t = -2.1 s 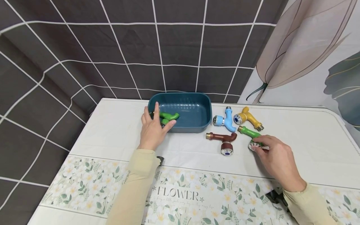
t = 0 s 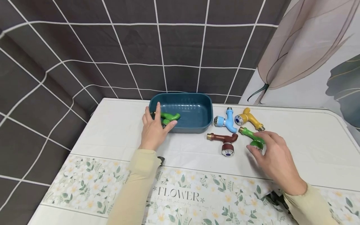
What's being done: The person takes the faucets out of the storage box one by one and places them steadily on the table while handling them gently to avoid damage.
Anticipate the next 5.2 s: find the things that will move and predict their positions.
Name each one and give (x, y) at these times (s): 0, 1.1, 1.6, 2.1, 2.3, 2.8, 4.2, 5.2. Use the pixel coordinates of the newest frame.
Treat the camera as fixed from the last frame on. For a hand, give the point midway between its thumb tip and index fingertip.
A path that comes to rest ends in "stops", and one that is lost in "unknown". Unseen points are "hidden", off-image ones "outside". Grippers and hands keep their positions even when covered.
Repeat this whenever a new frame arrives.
right hand: (255, 142) (225, 131) (214, 126) (207, 119) (205, 117) (198, 115) (185, 116) (178, 117)

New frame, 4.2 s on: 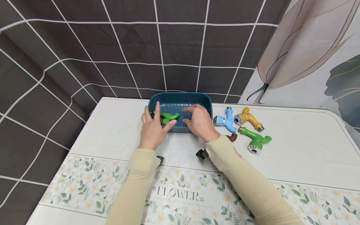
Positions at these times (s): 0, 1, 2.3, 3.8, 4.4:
green faucet: (167, 117) (168, 117) (168, 117) (174, 116) (173, 115)
right hand: (185, 115) (178, 117) (175, 121) (180, 118) (178, 117)

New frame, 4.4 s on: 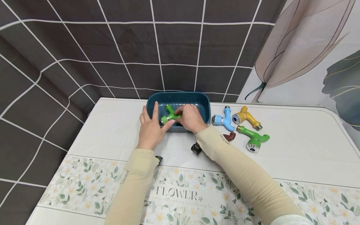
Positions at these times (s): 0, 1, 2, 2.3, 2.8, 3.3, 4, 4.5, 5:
green faucet: (172, 115) (174, 113) (183, 111) (185, 110) (193, 109) (200, 109) (210, 114) (218, 116) (226, 119)
right hand: (176, 117) (179, 115) (188, 114) (191, 114) (199, 112) (207, 112) (218, 117) (226, 120) (236, 124)

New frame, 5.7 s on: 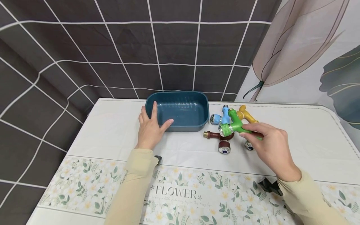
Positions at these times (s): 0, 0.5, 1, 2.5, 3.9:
green faucet: (235, 126) (244, 135) (247, 145) (244, 157) (244, 159)
right hand: (245, 131) (253, 141) (258, 152) (253, 163) (253, 166)

